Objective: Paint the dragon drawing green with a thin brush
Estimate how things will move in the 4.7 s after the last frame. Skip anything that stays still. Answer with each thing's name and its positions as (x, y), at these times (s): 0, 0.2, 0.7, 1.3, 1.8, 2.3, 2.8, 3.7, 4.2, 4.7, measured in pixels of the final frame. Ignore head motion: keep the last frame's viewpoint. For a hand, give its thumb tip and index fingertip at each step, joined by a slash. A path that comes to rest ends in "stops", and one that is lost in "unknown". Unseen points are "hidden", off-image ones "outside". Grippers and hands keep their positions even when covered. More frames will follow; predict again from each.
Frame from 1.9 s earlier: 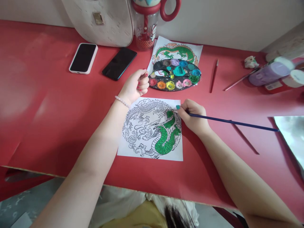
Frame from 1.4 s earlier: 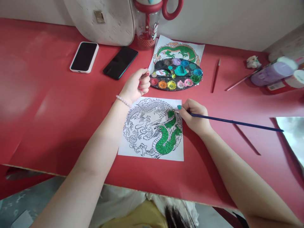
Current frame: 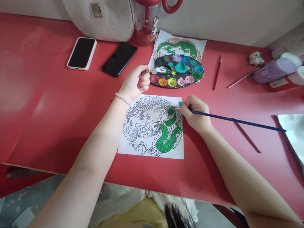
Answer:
long dark blue paintbrush: (229, 119) (229, 119) (229, 120) (228, 121) (225, 125) (228, 125) (228, 124) (230, 121) (232, 121) (233, 119)

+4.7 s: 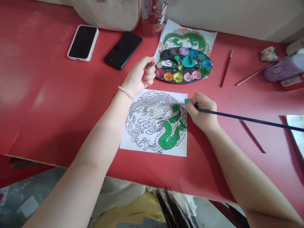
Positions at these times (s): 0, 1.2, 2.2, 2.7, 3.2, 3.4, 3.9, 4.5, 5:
long dark blue paintbrush: (243, 118) (240, 121) (232, 118) (229, 112) (223, 113) (224, 112) (225, 113) (222, 114) (221, 115)
right hand: (185, 103)/(195, 110) (184, 102)/(193, 108) (185, 103)/(194, 109) (185, 100)/(191, 104) (183, 102)/(190, 107) stops

